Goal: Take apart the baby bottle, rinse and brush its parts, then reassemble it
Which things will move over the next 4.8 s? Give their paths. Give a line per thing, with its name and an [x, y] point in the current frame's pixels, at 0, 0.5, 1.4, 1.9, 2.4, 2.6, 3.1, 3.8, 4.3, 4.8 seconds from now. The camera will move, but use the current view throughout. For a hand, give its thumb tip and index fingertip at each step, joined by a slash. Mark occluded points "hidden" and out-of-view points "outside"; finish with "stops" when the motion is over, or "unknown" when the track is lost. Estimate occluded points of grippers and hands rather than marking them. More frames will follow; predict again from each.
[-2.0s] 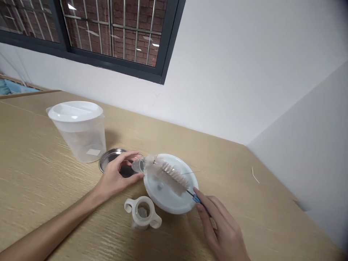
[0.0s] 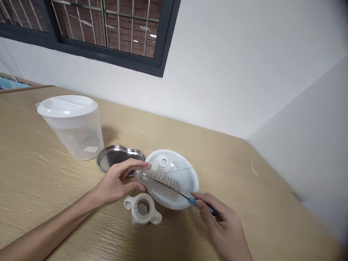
bottle brush with blue handle: [174, 189] [174, 191] [172, 194] [173, 194] [174, 195] [176, 194] [174, 196] [177, 191] [174, 181] [174, 186]
clear plastic bottle cap: [143, 175] [142, 173] [142, 174] [143, 176] [142, 176] [142, 176] [144, 177] [143, 178] [137, 169] [141, 175]
left hand: [144, 186]/[147, 165] [145, 184]/[147, 164] [144, 184]/[148, 164] [144, 188]/[147, 166] [144, 188]/[147, 163] [144, 188]/[147, 163] [144, 189]/[147, 164] [144, 188]/[146, 163] [143, 175]/[140, 156] [144, 185]/[142, 161]
right hand: [197, 201]/[190, 196] [193, 207]/[194, 202] [188, 207]/[190, 201] [195, 208]/[190, 205] [193, 211]/[197, 211] [196, 211]/[197, 209] [191, 211]/[194, 208] [209, 201]/[204, 199] [213, 200]/[215, 193] [214, 193]/[210, 208]

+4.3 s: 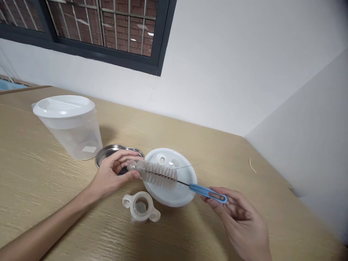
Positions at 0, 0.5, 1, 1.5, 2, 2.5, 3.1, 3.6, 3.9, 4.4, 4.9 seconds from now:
left hand: [141, 174]/[138, 155] [142, 184]/[140, 160] [140, 175]/[137, 156] [140, 177]/[137, 156] [141, 182]/[140, 160] [141, 181]/[139, 160] [141, 180]/[139, 159] [140, 179]/[136, 158] [140, 180]/[136, 158] [141, 180]/[137, 158] [142, 184]/[139, 161]
right hand: [211, 197]/[213, 190] [212, 190]/[208, 204] [206, 193]/[206, 186] [208, 192]/[205, 190] [208, 191]/[205, 207] [203, 194]/[202, 200] [202, 196]/[204, 191] [200, 193]/[199, 188] [201, 194]/[199, 196] [202, 196]/[206, 192] [201, 197]/[204, 195]

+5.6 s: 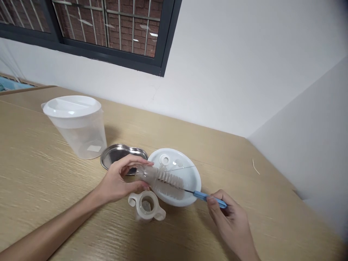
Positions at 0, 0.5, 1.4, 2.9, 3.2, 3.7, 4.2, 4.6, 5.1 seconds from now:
left hand: [148, 185]/[146, 163] [148, 181]/[143, 159] [146, 181]/[142, 159] [146, 187]/[145, 164] [147, 186]/[146, 164] [147, 178]/[144, 159] [147, 183]/[144, 162] stops
right hand: [209, 195]/[212, 211] [211, 196]/[213, 195] [206, 196]/[206, 198] [209, 195]/[210, 210] [209, 194]/[210, 213] [211, 195]/[213, 194] [207, 195]/[208, 195] stops

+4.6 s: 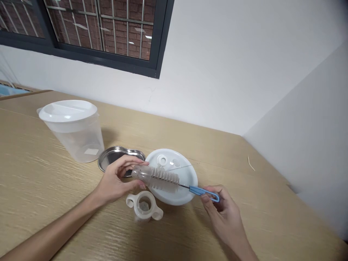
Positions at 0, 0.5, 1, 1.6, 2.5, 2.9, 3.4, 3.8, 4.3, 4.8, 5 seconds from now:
right hand: [203, 192]/[204, 193] [203, 192]/[203, 194] [203, 192]/[202, 197] [202, 192]/[202, 199] [204, 194]/[205, 194] [203, 195]/[206, 193] [201, 195]/[203, 195] [201, 194]/[202, 201] [201, 196]/[204, 194] [202, 196]/[201, 196] [202, 197]/[199, 195]

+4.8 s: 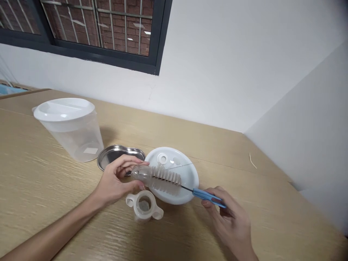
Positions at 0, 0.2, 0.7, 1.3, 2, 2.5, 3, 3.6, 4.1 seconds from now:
bottle brush with blue handle: [176, 184] [176, 184] [173, 191] [176, 183] [191, 169] [208, 155] [184, 174] [184, 171] [187, 167]
clear plastic bottle cap: [140, 173] [141, 175] [143, 178] [139, 169] [135, 163] [137, 159] stops
left hand: [145, 186]/[140, 164] [144, 187]/[141, 166] [144, 191]/[143, 169] [140, 178]/[139, 158] [138, 173]/[135, 153] [136, 166]/[137, 150] [140, 170]/[136, 148] [139, 168]/[138, 151] [140, 168]/[138, 152]
right hand: [203, 196]/[202, 195] [203, 197]/[200, 194] [200, 193]/[195, 211] [203, 189]/[198, 198] [219, 180]/[213, 189] [224, 178]/[215, 180] [211, 185]/[204, 190] [211, 185]/[206, 187] [214, 184]/[209, 187]

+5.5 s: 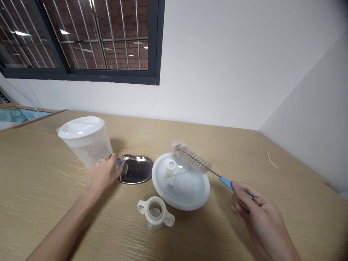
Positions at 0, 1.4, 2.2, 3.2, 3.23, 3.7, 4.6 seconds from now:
bottle brush with blue handle: [204, 166] [206, 167] [209, 165] [214, 164] [214, 164] [215, 164] [231, 159]
left hand: [121, 164]/[117, 160] [125, 165]/[119, 161] [128, 166]/[122, 159] [125, 163]/[119, 159] [125, 163]/[119, 158] [126, 163]/[121, 157] [131, 162]/[125, 154]
right hand: [233, 182]/[236, 196] [234, 182]/[234, 192] [236, 181]/[236, 189] [243, 181]/[245, 194] [244, 181]/[245, 195] [243, 181]/[243, 193] [252, 178]/[252, 186]

